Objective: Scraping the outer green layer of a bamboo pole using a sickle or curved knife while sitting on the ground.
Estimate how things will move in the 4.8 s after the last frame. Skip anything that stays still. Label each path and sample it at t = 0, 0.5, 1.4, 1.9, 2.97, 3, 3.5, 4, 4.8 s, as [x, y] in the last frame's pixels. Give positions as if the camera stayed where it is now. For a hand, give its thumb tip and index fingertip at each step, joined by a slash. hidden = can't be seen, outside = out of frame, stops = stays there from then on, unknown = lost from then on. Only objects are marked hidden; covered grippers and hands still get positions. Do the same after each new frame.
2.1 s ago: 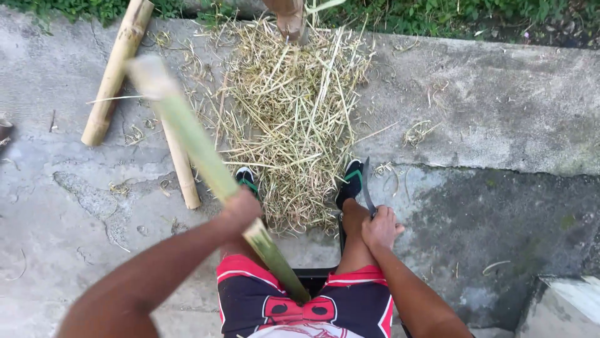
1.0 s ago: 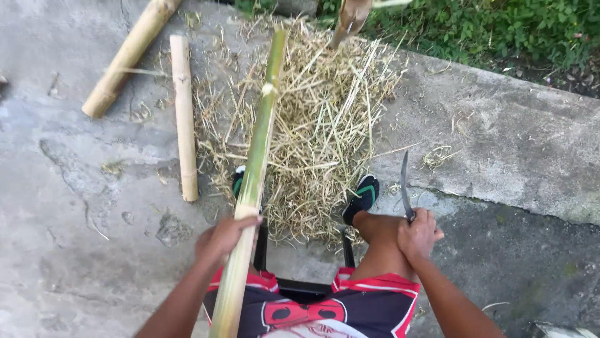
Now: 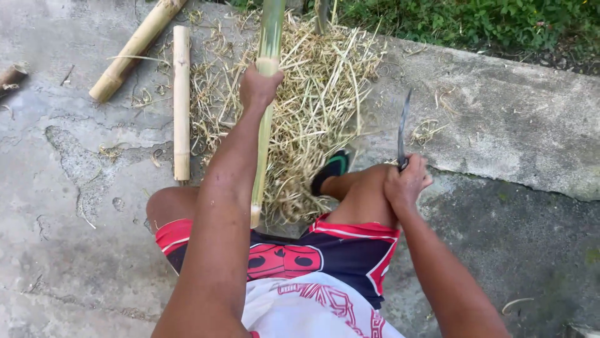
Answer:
partly peeled green bamboo pole: [267, 75] [257, 76] [286, 117] [286, 124] [286, 127] [286, 127] [287, 123] [297, 119] [306, 131]
curved dark sickle: [401, 136] [364, 127] [343, 130] [341, 123] [339, 122] [339, 122] [339, 121] [344, 117] [357, 119]
left hand: [280, 82]/[266, 78] [279, 109]/[260, 102] [294, 205]/[274, 198] [292, 214]/[271, 207] [290, 216]/[270, 209] [290, 216]/[270, 209] [289, 214]/[270, 206] [297, 199]/[273, 191] [293, 206]/[273, 196]
right hand: [394, 167]/[402, 159] [370, 164]/[376, 151] [358, 163]/[364, 151] [356, 157]/[360, 143] [354, 157]/[357, 142] [354, 157]/[357, 142] [352, 156]/[356, 141] [357, 149]/[359, 136] [369, 151]/[372, 141]

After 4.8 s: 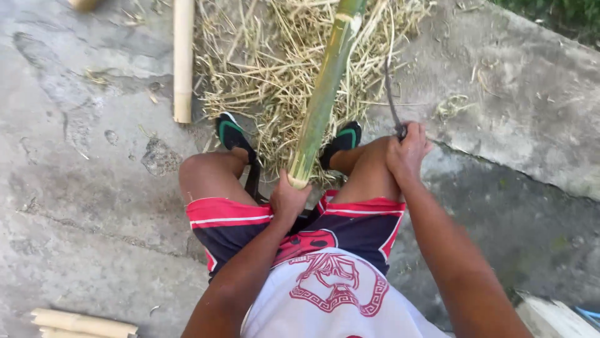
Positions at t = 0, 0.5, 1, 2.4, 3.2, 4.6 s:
partly peeled green bamboo pole: [323, 99] [319, 116] [329, 111] stops
curved dark sickle: [391, 103] [390, 121] [388, 87] [359, 10] [341, 89] [351, 24]
left hand: [311, 190]/[289, 175] [308, 198]/[286, 187] [245, 116]/[245, 115] [336, 2]/[330, 6] [317, 81]/[313, 86] [328, 18]/[322, 19]
right hand: [397, 141]/[403, 131] [394, 152]/[400, 144] [396, 120]/[395, 123] [373, 17]/[376, 35] [354, 96]/[359, 106] [365, 34]/[370, 49]

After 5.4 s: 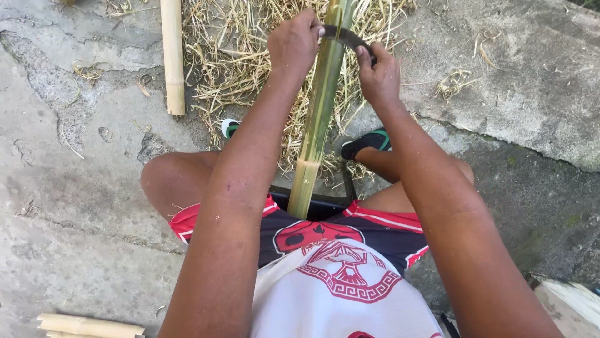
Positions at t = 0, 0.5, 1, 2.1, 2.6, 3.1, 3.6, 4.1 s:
curved dark sickle: [347, 37] [314, 188] [333, 14] [323, 63] [305, 168] [326, 50] outside outside
left hand: [322, 27]/[314, 33] [290, 178]/[287, 180] [306, 10]/[303, 15] [300, 58]/[296, 63] [280, 161]/[276, 163] [305, 46]/[301, 48] outside outside
right hand: [359, 48]/[363, 65] [330, 186]/[336, 189] [349, 22]/[353, 40] [335, 70]/[346, 84] [318, 170]/[330, 174] [340, 61]/[346, 73] [339, 5]/[348, 23] [332, 8]/[342, 24]

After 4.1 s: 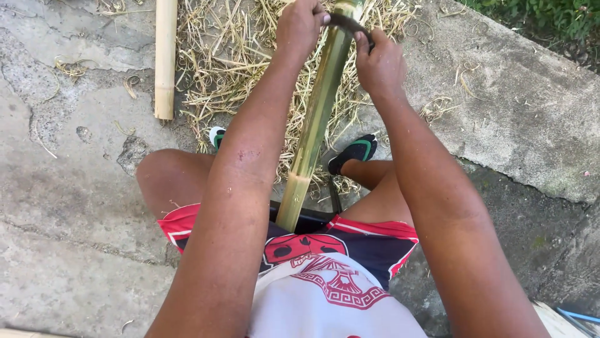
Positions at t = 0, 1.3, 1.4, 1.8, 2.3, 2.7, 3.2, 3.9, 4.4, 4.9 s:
curved dark sickle: [349, 23] [329, 148] [343, 112] outside [373, 2] [342, 86] [310, 165] [345, 0] [340, 38] [312, 152]
left hand: [327, 15]/[321, 19] [309, 144]/[303, 144] [320, 105]/[316, 109] outside outside [316, 75]/[311, 85] [288, 157]/[283, 161] outside [318, 32]/[310, 36] [290, 146]/[283, 150]
right hand: [359, 35]/[365, 50] [342, 156]/[348, 158] [354, 117]/[357, 119] [387, 3]/[385, 19] [386, 12]/[387, 27] [353, 92]/[355, 104] [323, 167]/[328, 171] [360, 9]/[365, 25] [353, 45]/[360, 58] [324, 157]/[331, 162]

